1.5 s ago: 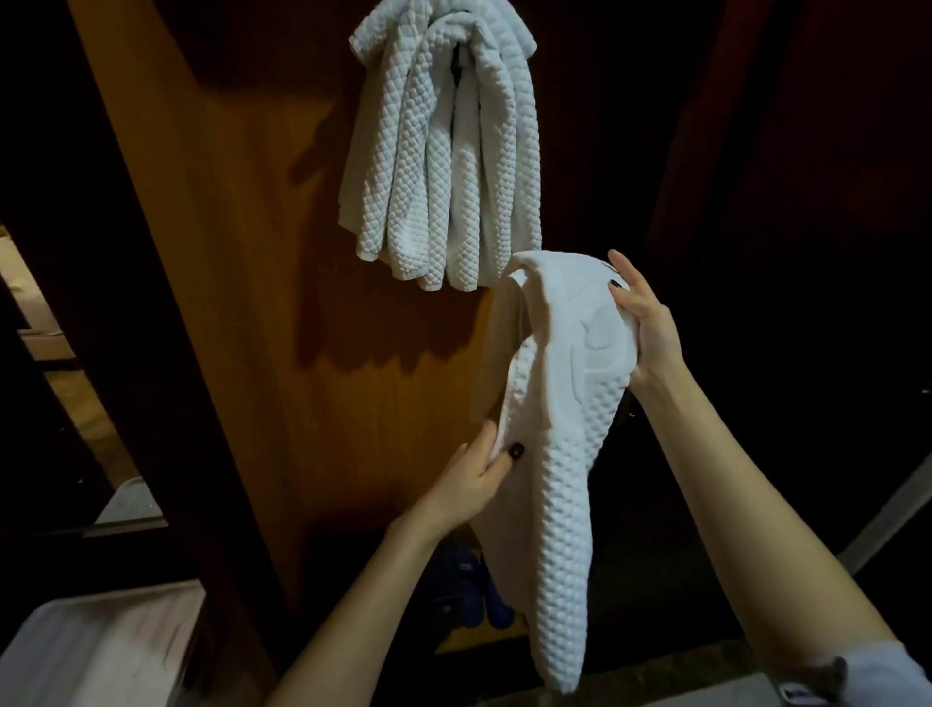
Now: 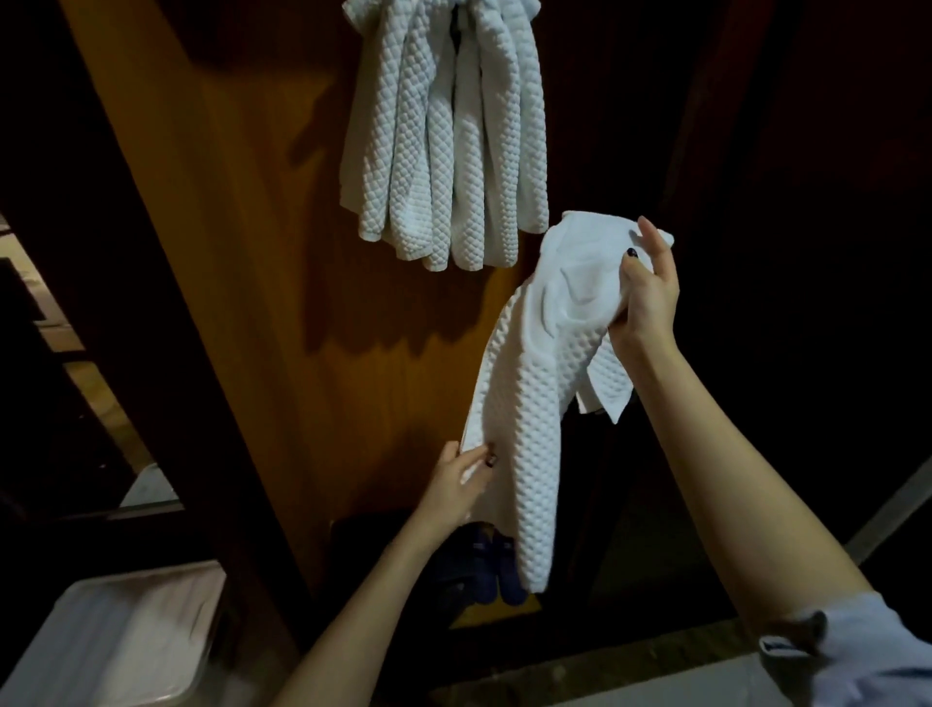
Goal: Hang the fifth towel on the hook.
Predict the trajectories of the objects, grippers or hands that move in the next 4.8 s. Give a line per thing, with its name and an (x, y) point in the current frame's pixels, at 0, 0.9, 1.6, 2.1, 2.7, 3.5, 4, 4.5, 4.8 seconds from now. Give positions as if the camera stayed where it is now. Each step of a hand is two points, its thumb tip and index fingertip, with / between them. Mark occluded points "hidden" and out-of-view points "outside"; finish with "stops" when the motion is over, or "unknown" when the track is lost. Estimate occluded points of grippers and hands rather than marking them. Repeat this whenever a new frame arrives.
white textured towel: (565, 328) (561, 321) (556, 255) (555, 81) outside outside outside outside outside
left hand: (490, 460)/(489, 445) (414, 429)/(419, 432) (361, 318)/(371, 319) (312, 152)/(353, 154) outside outside outside outside outside
right hand: (620, 268)/(630, 228) (657, 264)/(667, 234) (659, 223)/(692, 180) (696, 38)/outside outside outside outside outside outside

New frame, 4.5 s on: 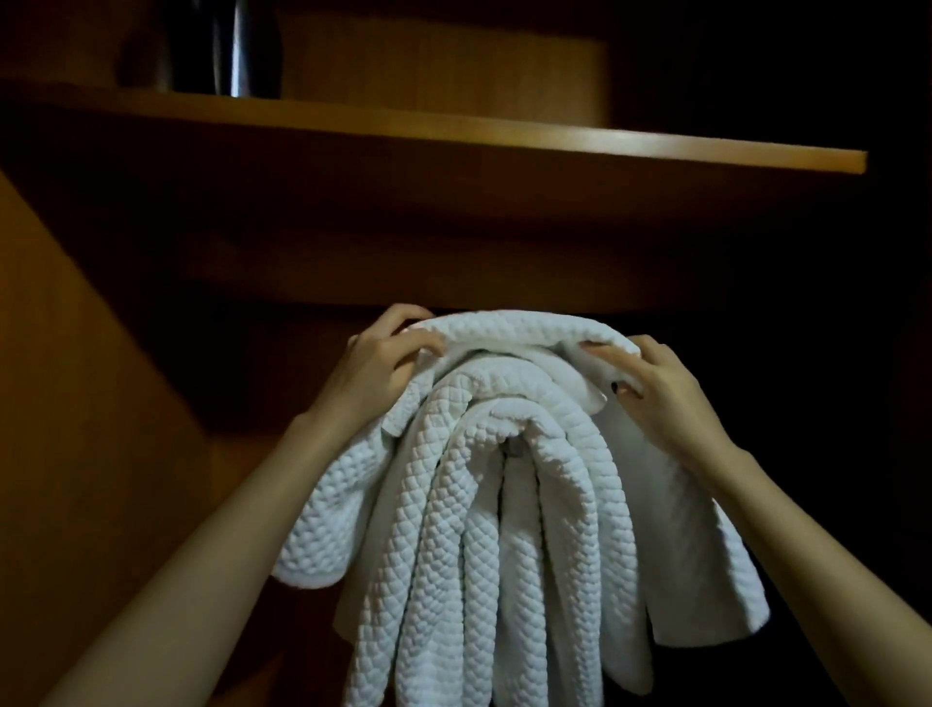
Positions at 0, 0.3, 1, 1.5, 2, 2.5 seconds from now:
white textured towel: (513, 325) (490, 324) (501, 331) stops
left hand: (418, 352)/(437, 346) (384, 364)/(409, 334) (340, 470)/(369, 413) (349, 523)/(363, 471) (361, 491)/(364, 465) (357, 491)/(375, 498)
right hand: (624, 380)/(589, 341) (585, 362)/(544, 327) (630, 442)/(627, 382) (636, 506)/(645, 449) (628, 487)/(603, 469) (639, 490)/(602, 485)

